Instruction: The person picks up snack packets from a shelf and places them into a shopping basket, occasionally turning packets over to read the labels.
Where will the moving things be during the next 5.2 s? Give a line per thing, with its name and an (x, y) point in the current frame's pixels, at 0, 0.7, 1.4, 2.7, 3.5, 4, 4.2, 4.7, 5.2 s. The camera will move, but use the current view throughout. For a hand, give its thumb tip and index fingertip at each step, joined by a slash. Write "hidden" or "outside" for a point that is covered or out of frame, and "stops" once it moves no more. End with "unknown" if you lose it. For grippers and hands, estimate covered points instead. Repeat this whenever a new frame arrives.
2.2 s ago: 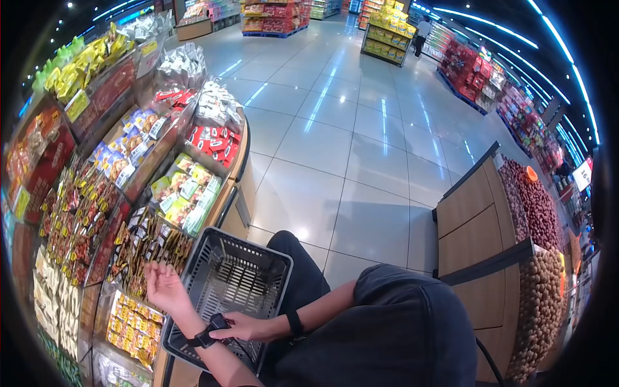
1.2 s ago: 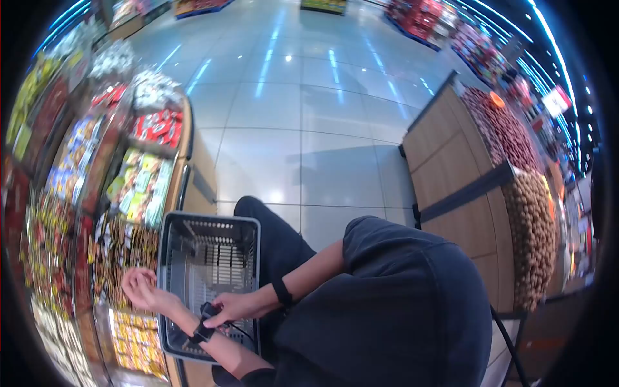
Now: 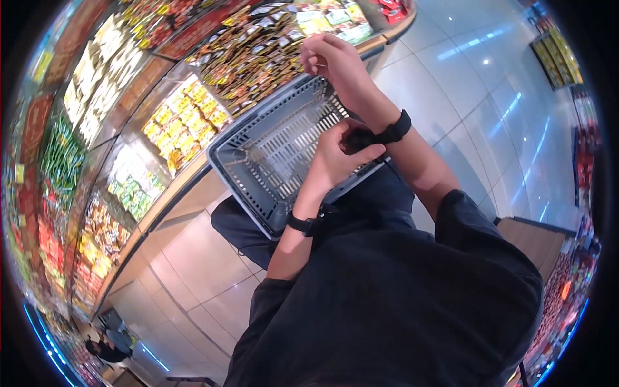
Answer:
handful of dark snack packets: hidden (273, 27) (273, 22) (317, 153) (317, 153) (317, 153) (317, 153) hidden hidden
handful of dark snack packets: hidden hidden hidden hidden (269, 27) (278, 35) (326, 116) (318, 157) hidden
left hand: (380, 150)/(366, 131) (275, 107)/(286, 106) (287, 128)/(293, 127) (297, 147)/(299, 149) (297, 146)/(299, 146) (293, 145)/(298, 146) (294, 144)/(302, 144) (303, 148)/(307, 149) (297, 149)/(300, 149)
right hand: (307, 43)/(305, 49) (284, 45)/(275, 8) (290, 34)/(263, 22) (294, 75)/(282, 47) (266, 47)/(238, 37) (275, 58)/(258, 43) (309, 133)/(296, 117) (254, 87)/(231, 50) (236, 72)/(204, 67)

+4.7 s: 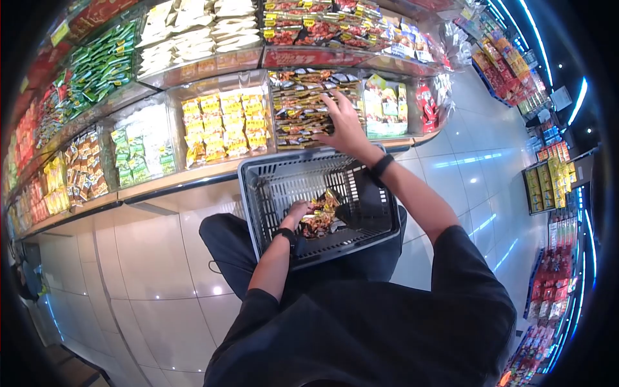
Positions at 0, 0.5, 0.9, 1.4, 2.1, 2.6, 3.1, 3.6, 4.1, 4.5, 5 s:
handful of dark snack packets: hidden (300, 84) (304, 86) (328, 207) (324, 218) (324, 218) (324, 218) (324, 218) hidden hidden hidden
dark snack packet: hidden hidden hidden hidden hidden hidden (281, 85) (283, 87) (315, 208) hidden hidden
dark snack packet: hidden hidden hidden hidden hidden hidden hidden hidden hidden (287, 94) (306, 147)
left hand: (310, 204)/(312, 206) (305, 202)/(306, 203) (304, 200)/(305, 202) (295, 188)/(302, 190) (276, 139)/(259, 127) (273, 138)/(261, 132) (270, 138)/(263, 143) (270, 139)/(262, 145) stops
right hand: (318, 135)/(323, 94) (303, 111)/(284, 90) (305, 105)/(296, 97) (347, 213)/(340, 207) (286, 103)/(280, 72) (283, 113)/(274, 79) (285, 110)/(271, 86) (293, 98)/(282, 89) (316, 176)/(312, 166) (291, 105)/(287, 100) (322, 138)/(319, 136)

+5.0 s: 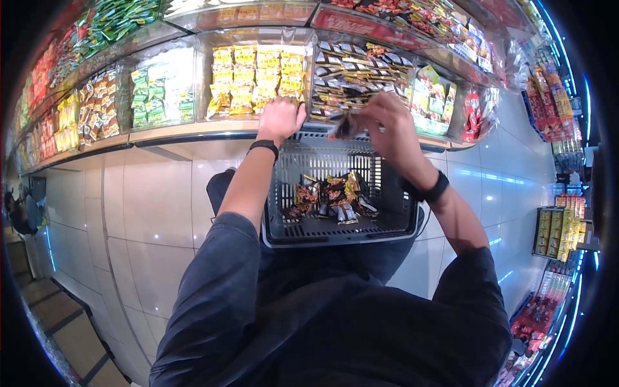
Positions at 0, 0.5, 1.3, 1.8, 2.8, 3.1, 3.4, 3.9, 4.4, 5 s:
dark snack packet: (345, 126) (333, 195) hidden hidden hidden hidden hidden hidden hidden hidden
handful of dark snack packets: hidden (338, 71) (331, 62) (339, 190) (333, 193) hidden hidden hidden hidden hidden
handful of dark snack packets: hidden hidden hidden (329, 101) (328, 98) (339, 187) (329, 196) hidden hidden hidden
dark snack packet: hidden hidden hidden hidden hidden hidden (322, 116) (331, 113) (354, 186) hidden
handful of dark snack packets: hidden hidden hidden hidden hidden hidden hidden hidden (376, 61) (358, 59)
right hand: (365, 120)/(363, 117) (344, 88)/(339, 69) (338, 70)/(325, 60) (348, 191)/(340, 164) (337, 113)/(333, 87) (345, 204)/(342, 171) (338, 160)/(341, 139) (337, 125)/(332, 120) (357, 160)/(360, 137) (349, 86)/(336, 52)

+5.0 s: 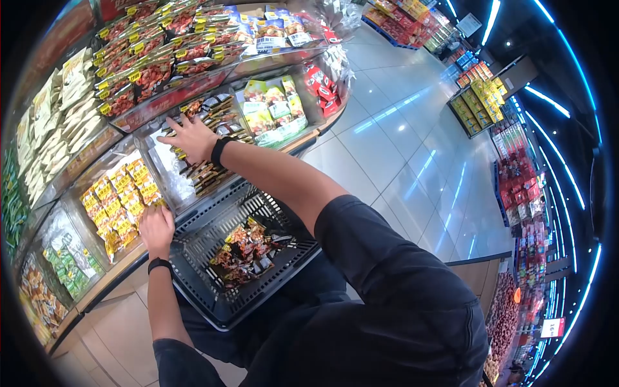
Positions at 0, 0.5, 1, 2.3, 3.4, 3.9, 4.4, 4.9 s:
handful of dark snack packets: (178, 132) (180, 131) (181, 146) (241, 249) hidden hidden hidden hidden
handful of dark snack packets: hidden hidden hidden (196, 175) (241, 235) (250, 255) hidden hidden
handful of dark snack packets: hidden hidden hidden hidden (184, 200) (190, 190) (201, 218) (258, 224)
left hand: (163, 208)/(161, 215) (166, 208)/(163, 215) (163, 208)/(161, 214) (163, 208)/(162, 213) (163, 208)/(161, 214) (163, 208)/(162, 214) (164, 208)/(160, 212) (190, 177)/(174, 153)
right hand: (187, 160)/(158, 140) (186, 152)/(178, 149) (205, 150)/(179, 145) (206, 187)/(173, 178) (245, 236)/(226, 226) (195, 191)/(190, 180) (213, 218)/(208, 201) (261, 234)/(259, 213)

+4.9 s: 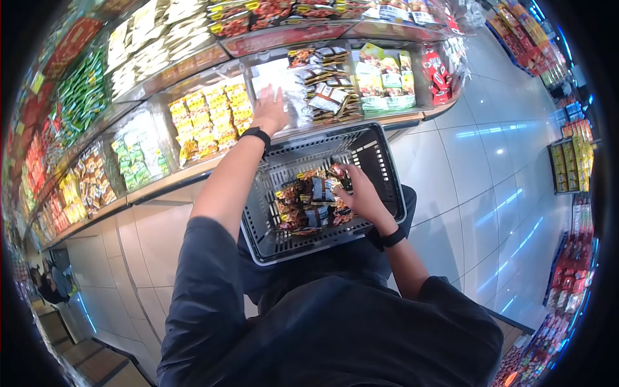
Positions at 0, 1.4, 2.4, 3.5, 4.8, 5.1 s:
handful of dark snack packets: hidden (323, 85) (309, 77) (306, 173) (300, 193) hidden
handful of dark snack packets: hidden hidden hidden (310, 109) (333, 172) (347, 194)
left hand: (287, 114)/(277, 88) (295, 203)/(311, 185) (247, 116)/(239, 109) (248, 118)/(245, 118) stops
right hand: (337, 189)/(343, 167) (350, 135)/(355, 109) (319, 91)/(295, 77) (320, 177)/(308, 154) (345, 186)/(321, 153) (354, 178)/(341, 158)

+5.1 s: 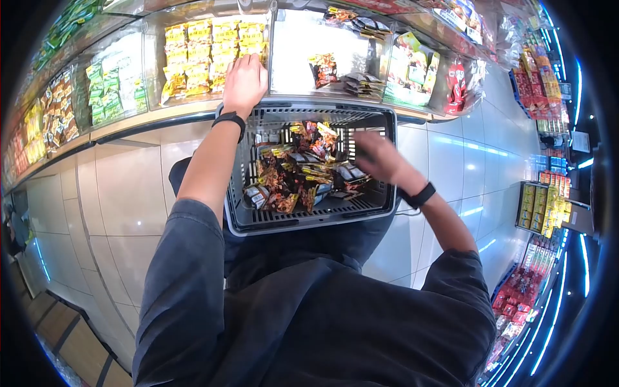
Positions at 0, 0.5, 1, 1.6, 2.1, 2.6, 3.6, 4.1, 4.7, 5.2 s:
handful of dark snack packets: (362, 84) (360, 82) (377, 128) (348, 176) hidden hidden hidden hidden hidden hidden
dark and orange snack packet: (323, 71) (323, 71) (323, 71) (321, 69) (360, 115) (338, 143) hidden hidden hidden hidden
handful of dark snack packets: (369, 26) (369, 26) (369, 26) (369, 26) (369, 26) (364, 24) (341, 145) (341, 145) hidden hidden
dark and orange snack packet: (339, 15) (339, 15) (339, 15) (339, 15) (339, 15) (339, 15) (339, 15) (337, 17) (357, 140) (353, 140)
left hand: (261, 67)/(256, 65) (260, 68)/(255, 66) (259, 69)/(256, 66) (259, 70)/(256, 66) (260, 71)/(256, 66) (261, 71)/(256, 66) (259, 71)/(256, 66) (260, 72)/(256, 68) (258, 73)/(257, 66) (332, 60)/(331, 38)
right hand: (360, 161)/(353, 136) (370, 89)/(362, 68) (383, 143)/(380, 113) (327, 74)/(324, 53) (374, 109)/(372, 103) (373, 34)/(372, 18) (369, 142)/(373, 119) (338, 14)/(344, 20) (360, 147)/(370, 136) (349, 79)/(354, 62)

